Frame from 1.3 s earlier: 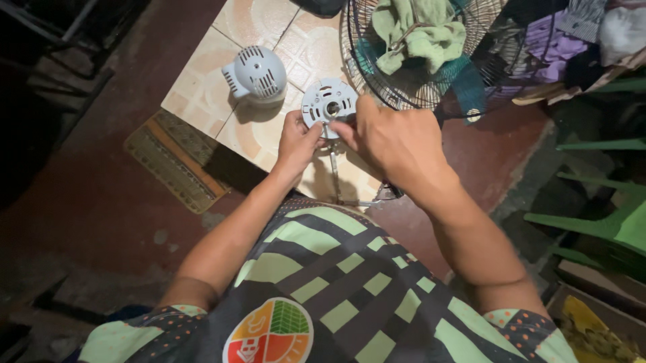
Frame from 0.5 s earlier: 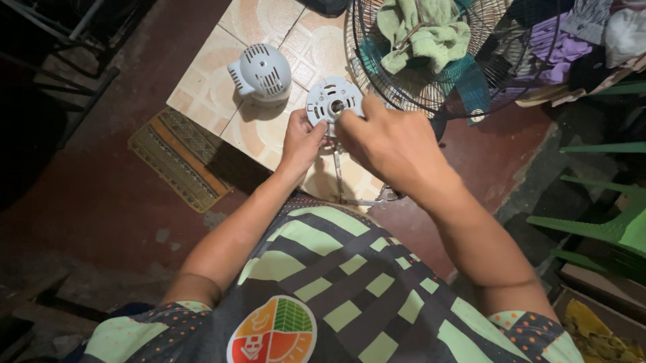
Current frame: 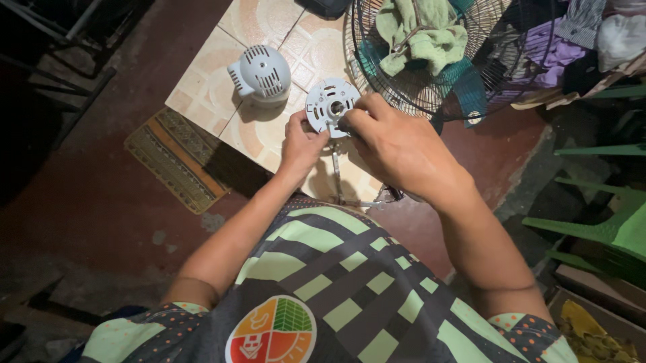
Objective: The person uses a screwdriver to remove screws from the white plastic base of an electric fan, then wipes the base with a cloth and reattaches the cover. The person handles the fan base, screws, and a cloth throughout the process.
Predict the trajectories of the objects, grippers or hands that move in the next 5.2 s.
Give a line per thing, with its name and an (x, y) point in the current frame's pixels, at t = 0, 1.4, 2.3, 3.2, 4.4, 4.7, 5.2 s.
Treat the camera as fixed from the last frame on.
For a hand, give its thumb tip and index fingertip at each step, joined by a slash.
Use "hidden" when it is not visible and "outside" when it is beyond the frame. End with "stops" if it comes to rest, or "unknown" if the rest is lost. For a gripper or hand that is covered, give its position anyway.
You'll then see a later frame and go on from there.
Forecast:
white fan motor assembly with switch arm: (333, 107) (334, 108) (327, 94) (327, 94) (327, 94) (327, 94) (333, 89)
red and black screwdriver: (344, 124) (340, 126) (409, 109) (410, 127) (418, 116) (415, 104) (407, 102)
left hand: (326, 131)/(310, 115) (325, 127)/(316, 118) (291, 123)/(289, 114) (295, 122)/(294, 110) (337, 105)/(335, 100) (342, 104)/(339, 98) (346, 110)/(342, 99)
right hand: (352, 145)/(349, 122) (331, 137)/(359, 128) (416, 116)/(436, 94) (416, 136)/(436, 116) (425, 125)/(442, 103) (422, 113)/(437, 90) (414, 112)/(428, 87)

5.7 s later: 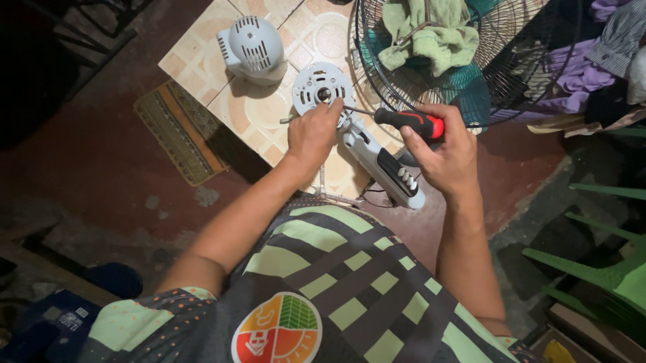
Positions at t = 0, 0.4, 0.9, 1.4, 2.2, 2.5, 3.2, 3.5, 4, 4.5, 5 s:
red and black screwdriver: (400, 119) (399, 119) (396, 118) (400, 121) (414, 122) (415, 123) (417, 123) (419, 120) (422, 121) (423, 123) (414, 127)
left hand: (328, 117)/(337, 105) (330, 117)/(333, 112) (340, 109)/(332, 111) (325, 119)/(332, 110) (326, 116)/(324, 108) (324, 114)/(328, 107) (326, 113)/(328, 107) (325, 113)/(328, 106) (327, 115)/(330, 109) (329, 116)/(334, 110) (334, 117)/(336, 106)
right hand: (404, 129)/(422, 108) (405, 130)/(422, 109) (403, 132)/(419, 109) (407, 133)/(424, 112) (432, 131)/(444, 114) (438, 130)/(448, 114) (442, 129)/(449, 114) (449, 122)/(452, 112) (456, 122)/(455, 113) (451, 130)/(457, 117) (430, 140)/(445, 117)

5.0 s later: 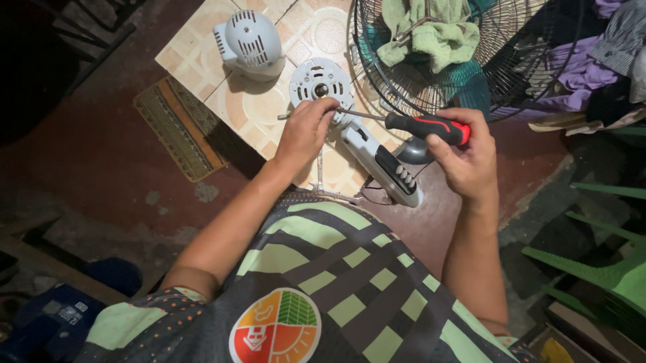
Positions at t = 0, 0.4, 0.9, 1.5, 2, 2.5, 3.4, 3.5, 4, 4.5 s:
red and black screwdriver: (413, 124) (407, 120) (400, 115) (385, 116) (376, 99) (364, 103) (354, 104) (352, 104) (349, 105) (350, 110)
left hand: (333, 114)/(335, 103) (331, 114)/(342, 99) (334, 113)/(342, 102) (341, 108)/(341, 96) (342, 109)/(340, 97) (346, 116)/(346, 97) (337, 116)/(341, 97) (336, 115)/(341, 97) (334, 116)/(341, 99) (340, 114)/(341, 102)
right hand: (429, 138)/(444, 114) (418, 134)/(435, 112) (406, 129)/(422, 104) (386, 132)/(397, 106) (373, 107)/(391, 84) (362, 110)/(388, 94) (358, 114)/(386, 105) (353, 114)/(374, 94) (352, 119)/(364, 94) (360, 129)/(370, 104)

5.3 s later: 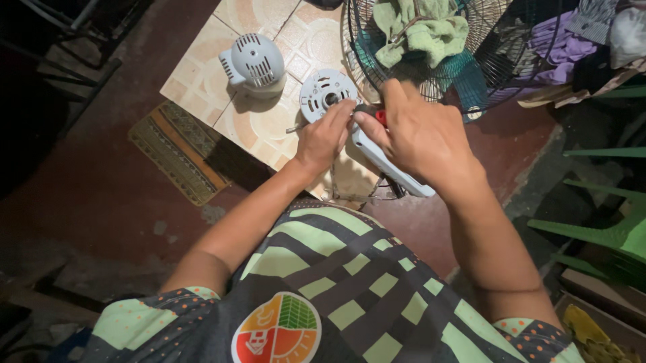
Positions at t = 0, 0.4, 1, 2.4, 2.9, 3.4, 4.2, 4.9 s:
white fan motor assembly with switch arm: (328, 97) (329, 97) (331, 100) (337, 105) (344, 101) (340, 105) stops
red and black screwdriver: hidden hidden hidden (353, 58) (336, 47) (320, 55) stops
light green cloth: (420, 31) (420, 31) (420, 31) (420, 31) (420, 31) (420, 31) (428, 15) (469, 60)
left hand: (345, 121)/(350, 103) (347, 123)/(353, 103) (349, 122)/(354, 106) (353, 120)/(354, 108) (322, 110)/(316, 90) (319, 111)/(309, 89) (315, 110)/(308, 89) (318, 106)/(312, 93)
right hand: (360, 119)/(389, 102) (384, 131)/(376, 108) (370, 128)/(396, 116) (386, 70)/(386, 52) (365, 79)/(359, 66) (363, 84)/(354, 82) (462, 39)/(466, 26) (476, 58)/(460, 41)

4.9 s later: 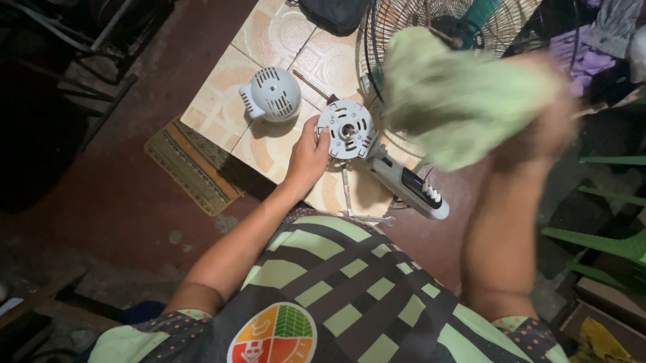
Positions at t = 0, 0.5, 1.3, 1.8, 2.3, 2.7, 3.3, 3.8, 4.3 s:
white fan motor assembly with switch arm: (345, 130) (347, 148) (341, 144) (332, 129) (331, 126) (336, 122) (337, 130) (342, 132) (344, 136)
light green cloth: (464, 99) (365, 100) (354, 90) (357, 105) (359, 113) (360, 112) (370, 106) (459, 32) (435, 51)
right hand: (477, 86)/(461, 70) (346, 114)/(338, 100) (350, 112)/(346, 93) (362, 151)/(346, 119) (356, 143)/(343, 120) (357, 139)/(356, 124) (374, 119)/(388, 96) (493, 38)/outside (368, 170)/(380, 138)

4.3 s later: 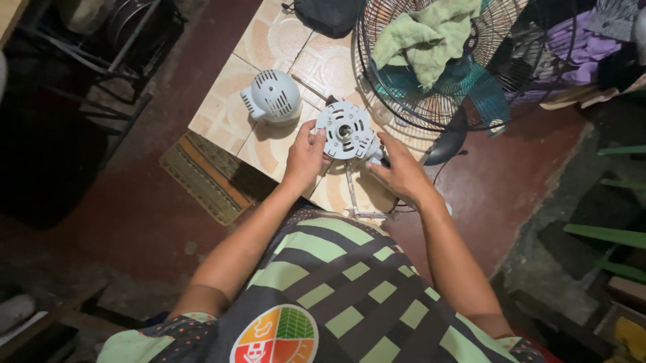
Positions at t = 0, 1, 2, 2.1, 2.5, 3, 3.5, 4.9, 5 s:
white fan motor assembly with switch arm: (344, 131) (346, 130) (362, 116) (366, 111) (379, 105) (391, 100) (383, 102) (324, 118) (321, 123)
white vented motor cover: (273, 97) (273, 97) (273, 97) (273, 97) (273, 97) (285, 105) (314, 137) (292, 135) (289, 136)
left hand: (324, 132)/(321, 123) (302, 147)/(302, 137) (312, 157)/(309, 152) (311, 152)/(308, 145) (281, 134)/(279, 66) (268, 95)/(252, 75) (284, 115)/(307, 130) (296, 158)/(299, 103) (293, 158)/(296, 104)
right hand: (368, 165)/(380, 132) (356, 163)/(377, 112) (373, 148)/(389, 107) (377, 147)/(392, 104) (389, 142)/(403, 99) (399, 140)/(412, 95) (391, 140)/(407, 93) (338, 157)/(353, 103) (337, 159)/(349, 107)

